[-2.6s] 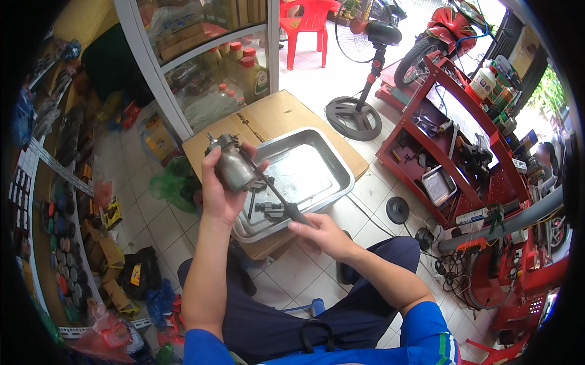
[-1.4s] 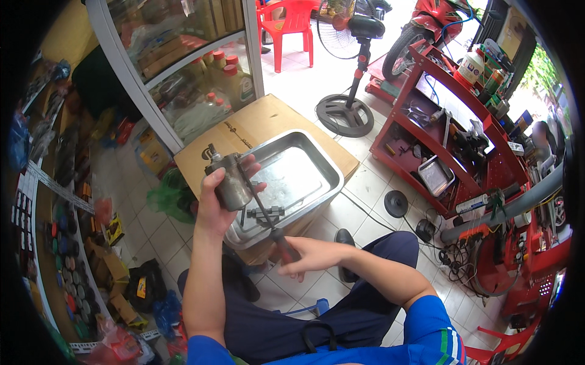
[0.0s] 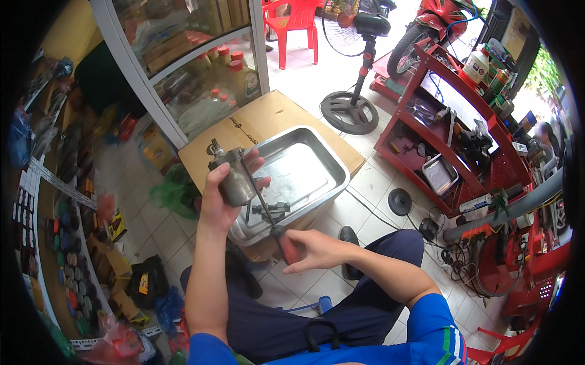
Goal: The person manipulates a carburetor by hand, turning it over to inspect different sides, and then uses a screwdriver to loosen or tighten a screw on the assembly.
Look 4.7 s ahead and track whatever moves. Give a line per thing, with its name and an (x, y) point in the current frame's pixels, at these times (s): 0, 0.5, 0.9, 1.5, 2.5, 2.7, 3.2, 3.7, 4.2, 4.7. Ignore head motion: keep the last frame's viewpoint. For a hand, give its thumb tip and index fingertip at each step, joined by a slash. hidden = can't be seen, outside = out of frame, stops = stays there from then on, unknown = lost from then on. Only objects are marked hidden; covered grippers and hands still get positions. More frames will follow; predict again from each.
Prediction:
metal cylindrical carburetor assembly: (233, 177) (226, 172) (226, 173) (223, 172) (228, 171) (222, 172) stops
screwdriver with red and black handle: (272, 224) (274, 216) (273, 216) (280, 203) (281, 206) (281, 200) (280, 203) (271, 211) (277, 204) (272, 212)
left hand: (223, 164)/(244, 147) (211, 160)/(232, 146) (211, 161)/(231, 146) (211, 159)/(228, 145) (215, 160)/(230, 148) (208, 160)/(226, 149) (208, 159)/(228, 150) (202, 159)/(224, 149) stops
right hand: (286, 269)/(288, 246) (287, 263)/(292, 241) (293, 262)/(295, 237) (295, 245)/(301, 227) (291, 248)/(299, 232) (291, 232)/(304, 233) (296, 242)/(295, 231) (294, 256)/(288, 238) (293, 250)/(294, 236) (293, 260)/(290, 240)

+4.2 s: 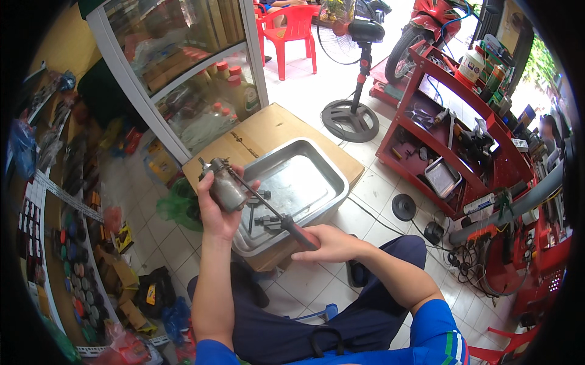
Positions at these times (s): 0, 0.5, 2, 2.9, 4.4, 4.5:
right hand: (295, 259)/(297, 245) (295, 269)/(292, 250) (297, 263)/(290, 237) (302, 261)/(296, 231) (302, 263)/(297, 250) (298, 262)/(298, 247)

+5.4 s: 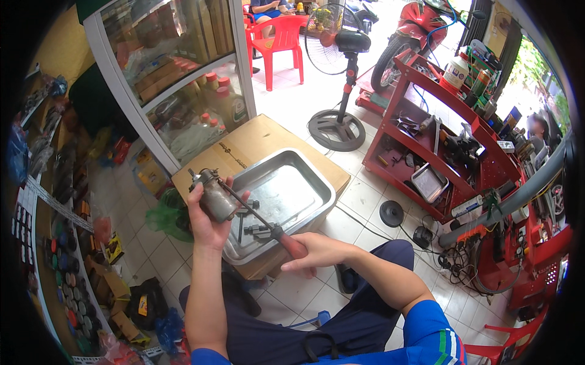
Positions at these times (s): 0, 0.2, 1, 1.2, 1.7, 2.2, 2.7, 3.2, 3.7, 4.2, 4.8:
screwdriver with red and black handle: (269, 225) (269, 226) (263, 229) (265, 229) (266, 227) (263, 235) (268, 235) (266, 233) (261, 227) (265, 224) (301, 194)
right hand: (283, 269)/(290, 259) (288, 270)/(287, 257) (285, 270)/(285, 258) (283, 273)/(282, 255) (284, 272)/(278, 250) (286, 278)/(288, 268) (282, 279)/(292, 271) (285, 278)/(290, 268) (285, 265)/(290, 248) (283, 262)/(288, 242) (310, 214)/(316, 211)

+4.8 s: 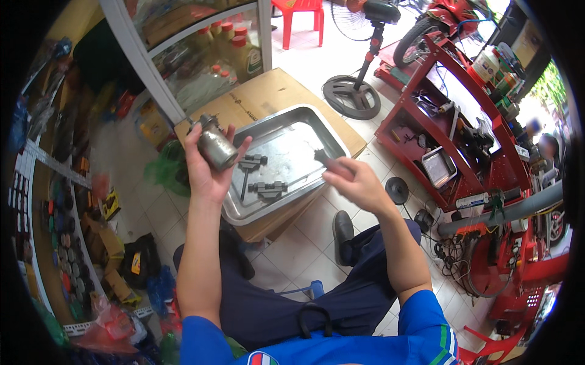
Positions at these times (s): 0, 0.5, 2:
metal cylindrical carburetor assembly: (214, 143) (225, 141) (244, 125)
left hand: (196, 125)/(215, 125) (209, 124)/(233, 125) (249, 110)/(252, 109)
right hand: (324, 177)/(329, 175) (329, 171)/(338, 164) (327, 171)/(327, 164)

